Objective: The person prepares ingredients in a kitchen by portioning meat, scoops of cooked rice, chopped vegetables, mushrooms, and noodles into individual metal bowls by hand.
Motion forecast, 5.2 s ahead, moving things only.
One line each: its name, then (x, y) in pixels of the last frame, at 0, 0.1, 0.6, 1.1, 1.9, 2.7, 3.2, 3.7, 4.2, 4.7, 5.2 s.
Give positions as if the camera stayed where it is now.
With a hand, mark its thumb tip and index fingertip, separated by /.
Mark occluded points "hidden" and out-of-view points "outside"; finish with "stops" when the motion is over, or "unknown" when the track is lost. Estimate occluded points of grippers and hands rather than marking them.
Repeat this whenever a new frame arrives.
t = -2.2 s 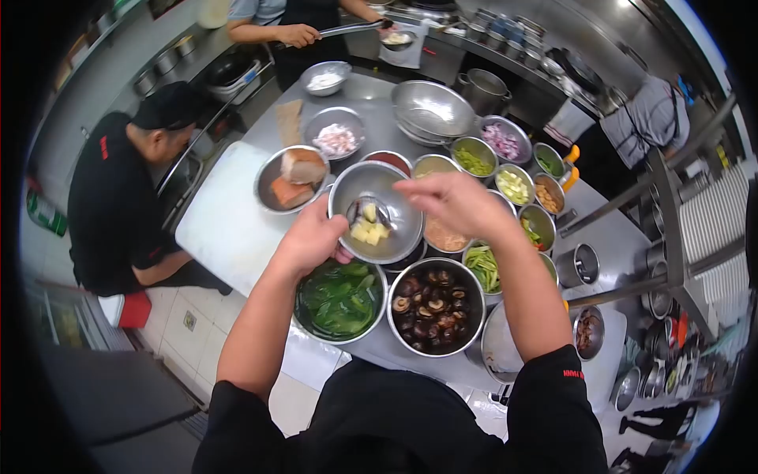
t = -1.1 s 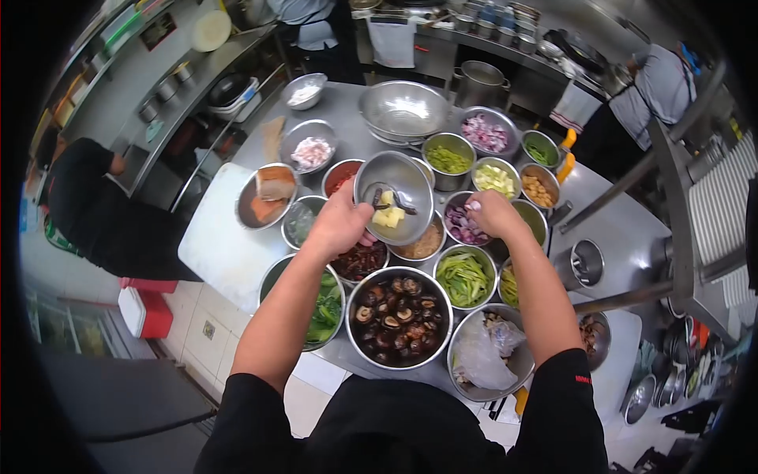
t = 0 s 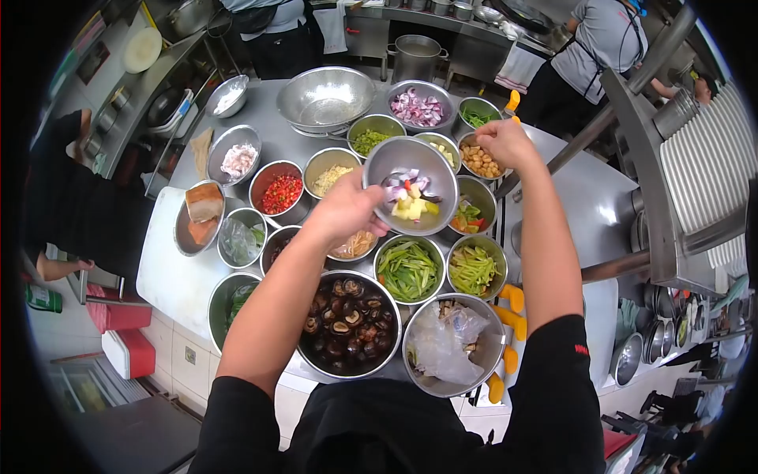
steel bowl with chopped vegetables: (410, 186) (396, 186) (372, 170) (350, 177) (336, 199) (326, 274) (635, 426) (644, 424) (646, 418) (649, 418) (636, 382)
handful of red onion chunks: (409, 187) (393, 186) (369, 171) (347, 178) (330, 204) (332, 275) (625, 432) (640, 428) (642, 423) (645, 422) (632, 387)
left hand: (380, 192)/(384, 180) (366, 195)/(372, 182) (345, 179)/(351, 171) (326, 189)/(333, 179) (318, 212)/(327, 199) (301, 259)/(322, 238) unknown
right hand: (474, 148)/(475, 141) (473, 159)/(476, 156) (475, 138)/(472, 136) (432, 162)/(429, 158) (340, 170)/(340, 146) (368, 286)/(372, 223) (601, 425)/(622, 410) (619, 432)/(627, 422) (621, 425)/(629, 415) (624, 422)/(632, 411) (608, 391)/(618, 377)

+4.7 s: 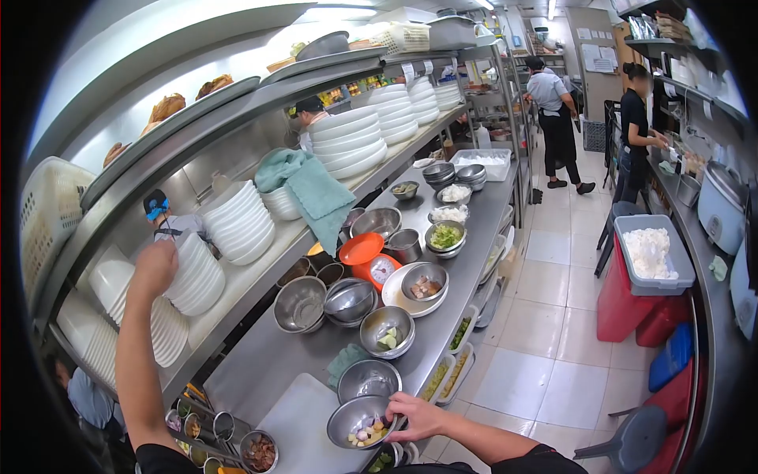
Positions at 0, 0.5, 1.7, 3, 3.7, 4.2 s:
steel bowl with chopped vegetables: (362, 423) (323, 422) (280, 419) (293, 431) stops
white squarish serving dish: (180, 255) (174, 252) (164, 235) hidden (315, 431) (315, 431)
handful of red onion chunks: (365, 431) (326, 428) (282, 423) hidden hidden hidden
left hand: (173, 255)/(169, 256) (166, 251)/(157, 256) (145, 217)/(140, 209) (298, 462)/(298, 460) outside unknown
right hand: (389, 439)/(390, 420) (343, 444)/(343, 425) (167, 261)/(190, 227) (310, 441)/(300, 435) (389, 348)/(381, 342) unknown

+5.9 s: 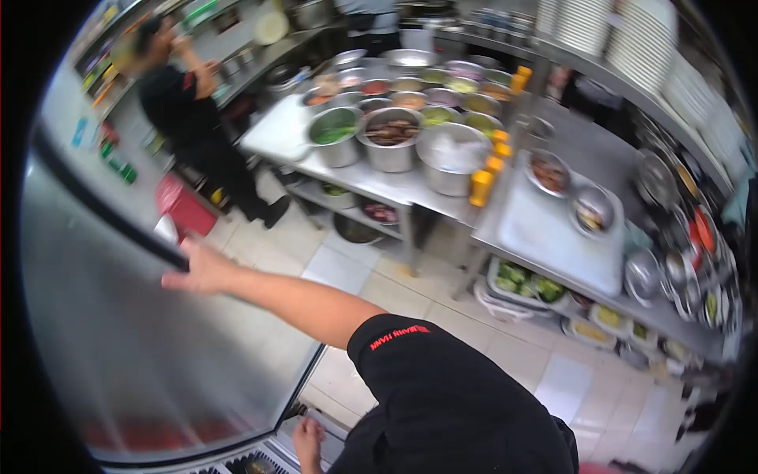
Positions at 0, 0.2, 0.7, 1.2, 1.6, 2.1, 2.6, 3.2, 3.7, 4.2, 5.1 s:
glass refrigerator door: (166, 338) (179, 374) (158, 447) stops
steel bowl for noodles: (641, 274) (641, 274) (641, 274) (658, 327) (657, 389) (635, 447) (675, 402) (689, 384) (694, 376) (698, 379) (685, 387)
handful of thick pale noodles: hidden hidden hidden hidden hidden hidden (693, 338) (698, 359) (701, 377) (699, 380) (686, 387)
left hand: (312, 421)/(313, 418) (333, 399)/(308, 395) (419, 473)/outside (573, 428)/(549, 428) (643, 404)/(638, 401) (633, 456)/(629, 454) (674, 409)/(665, 408) (688, 392)/(684, 391) (694, 382)/(692, 381) (697, 387)/(695, 381) (684, 398)/(678, 395)
right hand: (169, 284)/(179, 247) (294, 366)/(281, 315) (637, 321)/(650, 301) (670, 334)/(662, 340) (672, 402)/(675, 389) (694, 360)/(694, 362) (691, 343)/(690, 342) (693, 361)/(692, 358) (703, 378)/(703, 370) (698, 367)/(694, 363) (694, 354)/(693, 353)

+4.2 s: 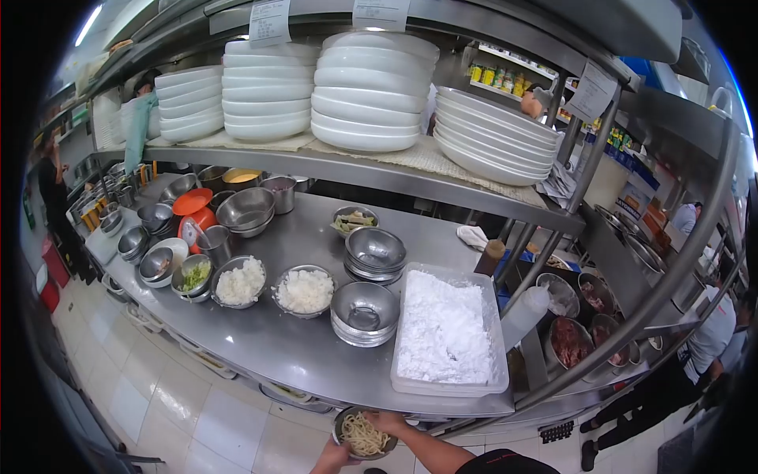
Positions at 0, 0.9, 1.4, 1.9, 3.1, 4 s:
steel bowl for noodles: (365, 433) (317, 439) (251, 443) (203, 428) (188, 398) (189, 379)
handful of thick pale noodles: (364, 434) (320, 439) (260, 441) (212, 431) (195, 402) (196, 387)
handful of thin yellow noodles: hidden hidden hidden hidden (222, 350) (195, 371)
left hand: (350, 444)/(349, 433) (313, 456)/(304, 448) (259, 460)/(251, 454) (210, 443)/(210, 442) (195, 414)/(192, 410) (195, 395)/(193, 394)
right hand: (362, 410)/(372, 405) (375, 392)/(381, 390) (341, 433)/(343, 428) (261, 423)/(270, 417) (218, 361)/(223, 345) (194, 380)/(198, 373)

